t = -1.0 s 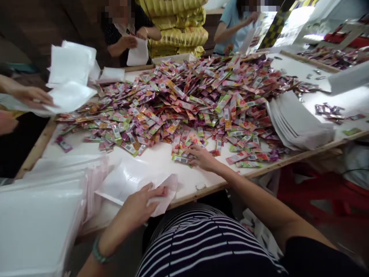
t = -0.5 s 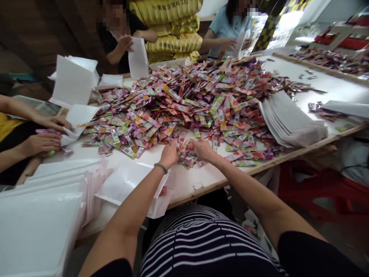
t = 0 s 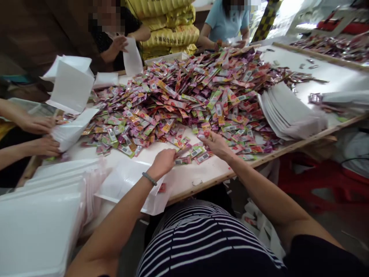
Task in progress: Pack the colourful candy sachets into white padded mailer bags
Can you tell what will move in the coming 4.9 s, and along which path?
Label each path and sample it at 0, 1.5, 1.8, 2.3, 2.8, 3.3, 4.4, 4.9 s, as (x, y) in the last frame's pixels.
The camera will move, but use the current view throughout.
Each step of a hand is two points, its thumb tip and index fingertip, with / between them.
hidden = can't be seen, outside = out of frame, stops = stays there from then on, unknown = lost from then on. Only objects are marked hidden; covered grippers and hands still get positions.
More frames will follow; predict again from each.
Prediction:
white padded mailer bag: (131, 185) (131, 185) (131, 185) (131, 185) (131, 185) (131, 185) (141, 181) (134, 181)
bunch of colourful candy sachets: (190, 154) (190, 177) (190, 177) (194, 173) (196, 175) (190, 175) (173, 171) (163, 170)
left hand: (172, 158)/(173, 158) (177, 150)/(175, 152) (179, 149)/(174, 147) (184, 164)/(189, 162) (191, 190)/(191, 168) (181, 192)/(180, 186) (163, 197)/(163, 173) (160, 186)/(152, 163)
right hand: (200, 138)/(205, 141) (199, 153)/(193, 148) (183, 145)/(185, 145) (197, 152)/(194, 153) (201, 165)/(194, 162) (199, 179)/(188, 168) (176, 180)/(164, 174) (160, 178)/(152, 167)

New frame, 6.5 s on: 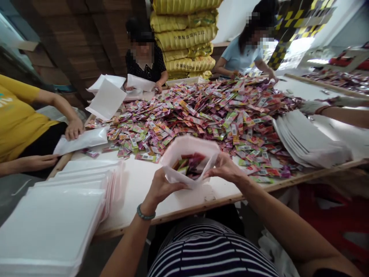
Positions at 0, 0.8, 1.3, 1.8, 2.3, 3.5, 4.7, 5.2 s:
white padded mailer bag: (190, 164) (219, 198) (220, 202) (220, 198) (215, 202) (217, 208) (339, 57) hidden
left hand: (188, 184)/(181, 160) (200, 164)/(200, 169) (210, 162)/(209, 163) (206, 163)/(206, 162) (204, 174)/(200, 171) (199, 191)/(192, 182) (186, 189)/(181, 184) (187, 194)/(187, 189)
right hand: (204, 175)/(199, 158) (231, 159)/(231, 169) (207, 158)/(203, 159) unknown

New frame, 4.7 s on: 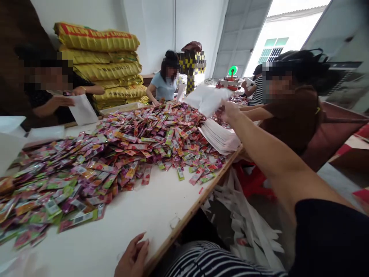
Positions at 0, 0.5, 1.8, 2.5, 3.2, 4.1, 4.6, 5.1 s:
bunch of colourful candy sachets: hidden hidden (141, 265) (134, 267) (143, 265) (143, 265) (143, 265) (147, 255)
left hand: (147, 242)/(144, 237) (152, 247)/(152, 239) (131, 265)/(120, 248) outside/(122, 265) (133, 253)/(129, 229) (120, 221)/(126, 209) (135, 208)/(136, 209) (139, 243)/(144, 242)
right hand: (216, 95)/(218, 105) (158, 177)/(159, 181) (146, 205)/(150, 205) (144, 222)/(141, 228) (148, 229)/(138, 235) (141, 204)/(141, 199) (162, 217)/(160, 215) (178, 208)/(172, 209)

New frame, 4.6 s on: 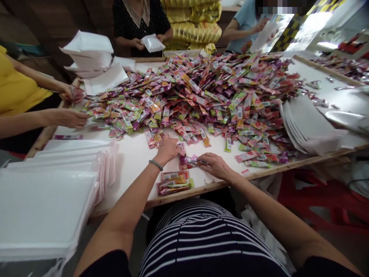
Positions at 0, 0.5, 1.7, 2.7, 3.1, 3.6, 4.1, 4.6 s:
white padded mailer bag: (42, 208) (42, 208) (42, 208) (42, 208) (42, 208) (42, 208) (43, 212) (127, 164)
bunch of colourful candy sachets: (175, 183) (178, 181) (174, 178) (180, 179) (177, 180) (174, 176) (170, 180) (183, 157)
left hand: (178, 147)/(178, 148) (177, 171)/(179, 173) (170, 161)/(171, 156) (172, 188)/(176, 179) (178, 194)/(177, 181) (171, 183)/(170, 173) (70, 231)/(65, 216) (136, 185)/(138, 179)
right hand: (199, 165)/(196, 162) (215, 166)/(208, 164) (193, 162)/(185, 161) (176, 163)/(175, 166) (181, 192)/(172, 181) (181, 186)/(168, 173) (183, 183)/(169, 179) (187, 165)/(182, 158)

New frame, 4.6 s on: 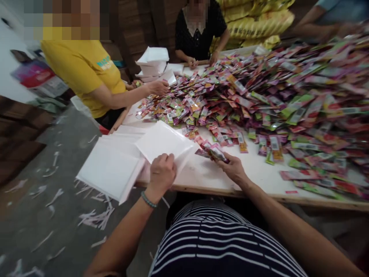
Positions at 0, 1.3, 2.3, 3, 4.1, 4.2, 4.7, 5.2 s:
white padded mailer bag: (166, 146) (181, 151) (185, 152) (195, 126) (197, 185) (198, 179) stops
bunch of colourful candy sachets: (214, 152) (207, 169) (209, 150) hidden hidden hidden hidden hidden
left hand: (171, 163)/(172, 160) (198, 162)/(202, 155) (200, 144)/(204, 141) (182, 119)/(185, 122) (214, 166)/(214, 164) (210, 154)/(211, 148) (217, 153)/(218, 151) (216, 157)/(222, 147)
right hand: (217, 160)/(213, 153) (215, 175)/(203, 169) (211, 155)/(202, 146) (208, 127)/(209, 126) (228, 139)/(224, 137) (230, 143)/(227, 143) (225, 141)/(221, 143) (239, 134)/(240, 130)

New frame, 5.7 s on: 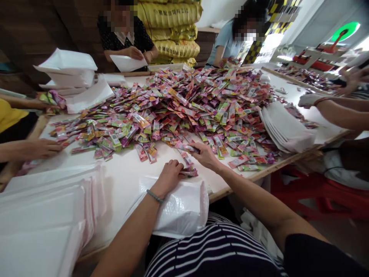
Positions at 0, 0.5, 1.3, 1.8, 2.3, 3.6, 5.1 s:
white padded mailer bag: (172, 206) (172, 206) (172, 206) (172, 206) (172, 206) (172, 206) (145, 194)
bunch of colourful candy sachets: (188, 171) (189, 172) (189, 170) (189, 171) (189, 172) (185, 171) (184, 178)
left hand: (185, 176)/(184, 171) (184, 177)/(184, 168) (183, 175)/(186, 166) (186, 181)/(183, 158) (187, 181)/(185, 160) (181, 171)/(175, 150) (172, 203)/(172, 176)
right hand: (190, 150)/(187, 146) (190, 153)/(185, 152) (192, 150)/(190, 147) (174, 139)/(178, 140) (189, 139)/(187, 138) (179, 167)/(174, 164) (201, 184)/(189, 175)

